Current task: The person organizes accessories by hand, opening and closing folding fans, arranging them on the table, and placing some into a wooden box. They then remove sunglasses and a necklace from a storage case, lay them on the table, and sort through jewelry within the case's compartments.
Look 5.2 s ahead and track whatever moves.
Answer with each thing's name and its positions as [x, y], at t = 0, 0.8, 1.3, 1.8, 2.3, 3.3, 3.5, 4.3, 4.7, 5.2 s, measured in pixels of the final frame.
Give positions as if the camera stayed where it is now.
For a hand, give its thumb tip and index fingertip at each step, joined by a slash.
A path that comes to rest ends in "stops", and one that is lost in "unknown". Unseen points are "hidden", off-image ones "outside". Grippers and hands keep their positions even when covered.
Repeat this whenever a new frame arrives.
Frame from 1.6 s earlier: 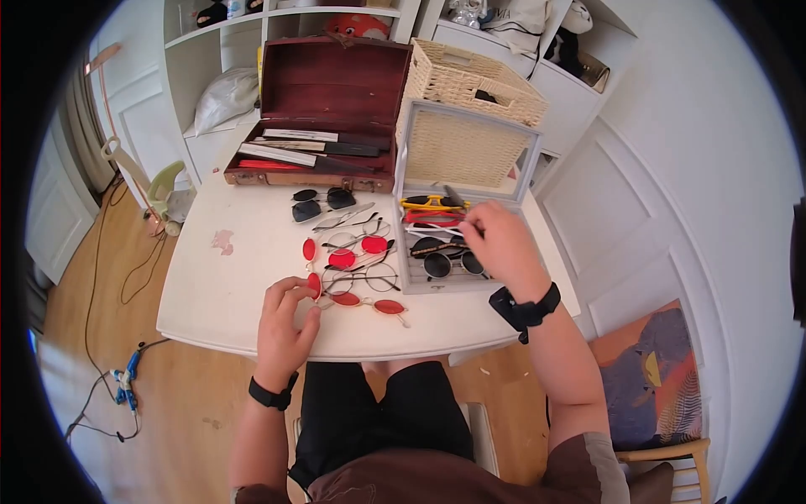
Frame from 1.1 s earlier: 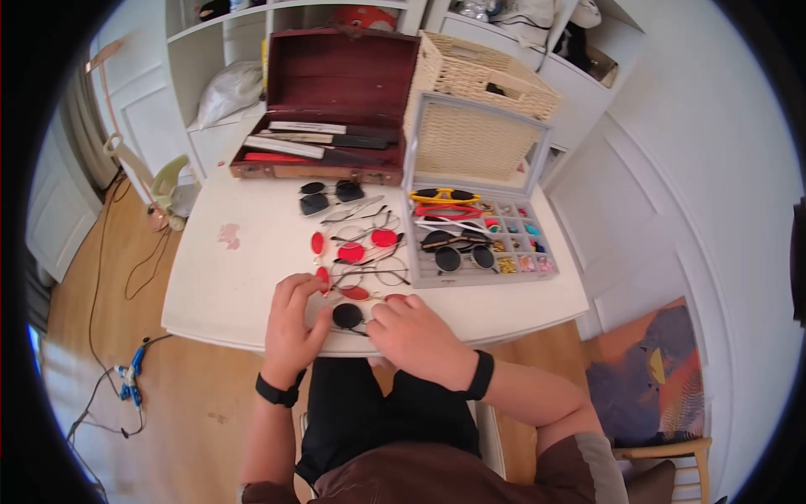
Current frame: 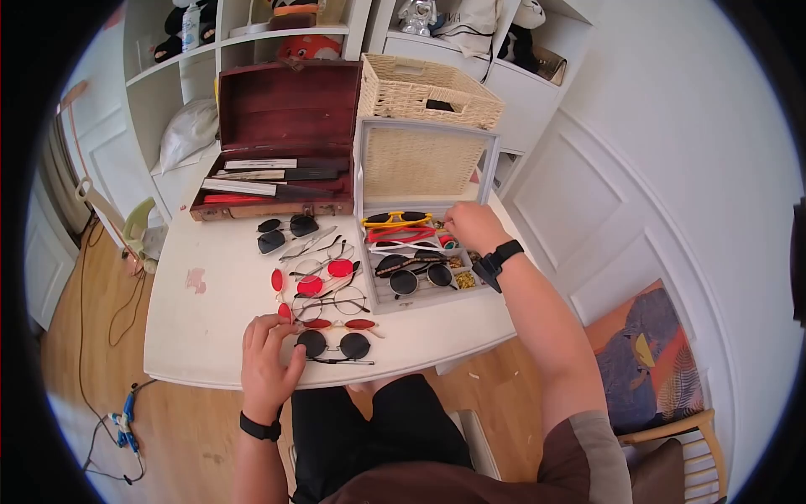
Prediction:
gold metal wristwatch: hidden hidden hidden hidden hidden [470, 218] [457, 202] [240, 295] stops
left hand: [298, 349]/[293, 330] [296, 348]/[291, 330] [297, 348]/[292, 331] [296, 347]/[293, 330] [296, 347]/[293, 331] [297, 345]/[292, 330] [295, 345]/[290, 329] [273, 346]/[268, 355] [277, 347]/[272, 355] [280, 346]/[277, 354]
right hand: [450, 224]/[453, 225] [468, 224]/[462, 224] [469, 231]/[460, 227] [474, 229]/[466, 229] [473, 231]/[465, 230] [483, 207]/[480, 206] [462, 198]/[456, 195] [245, 284]/[242, 282] [284, 233]/[286, 225] [483, 220]/[477, 221]

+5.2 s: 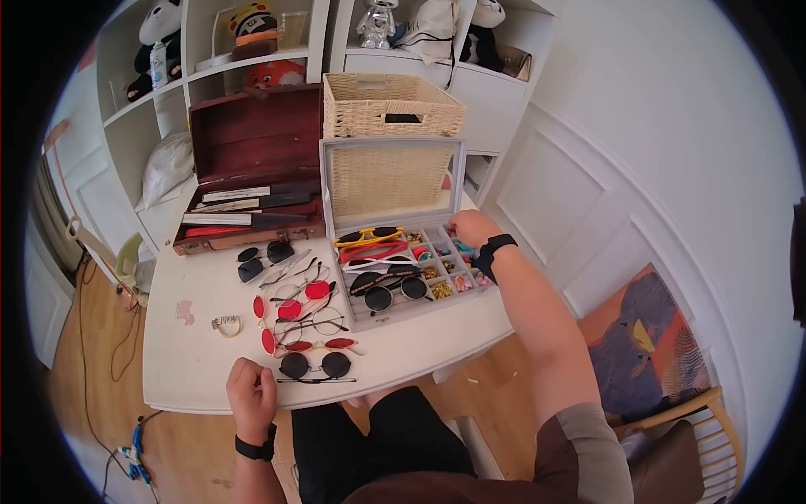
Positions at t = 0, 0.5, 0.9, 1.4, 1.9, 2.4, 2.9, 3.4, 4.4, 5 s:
small red jewelry piece: [451, 230] [455, 228] [458, 226] [342, 220] [254, 359] [263, 357] stops
left hand: [265, 370]/[263, 377] [263, 371]/[261, 379] [264, 372]/[262, 379] [264, 369]/[261, 376] [262, 368]/[250, 353] [257, 362]/[253, 358] stops
right hand: [457, 227]/[451, 228] [456, 235]/[451, 235] [463, 222]/[457, 225] [355, 230]/[358, 224] [263, 361]/[262, 353] [347, 247]/[346, 241] [466, 241]/[467, 243] [465, 245]/[471, 244] [470, 236]/[470, 235] [471, 241]/[473, 240]

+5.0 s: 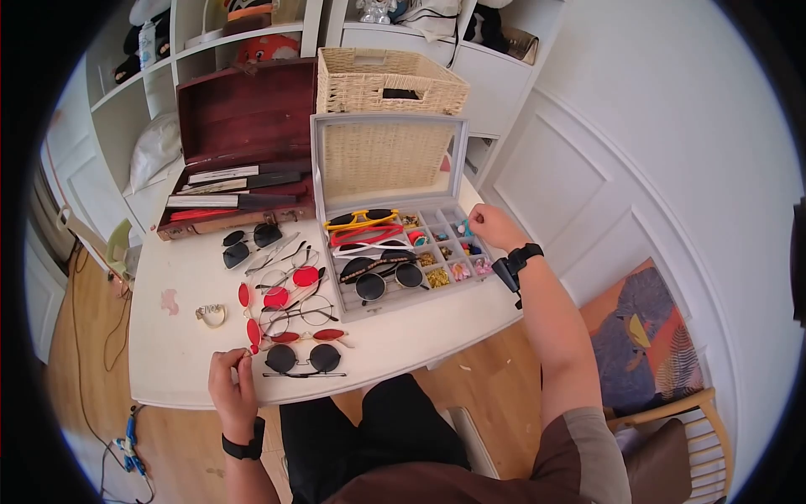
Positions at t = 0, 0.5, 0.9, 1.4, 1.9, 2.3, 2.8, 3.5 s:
turquoise jewelry piece: [466, 227] [476, 219] [476, 213] [466, 226] [462, 229] [461, 231] [458, 230] hidden

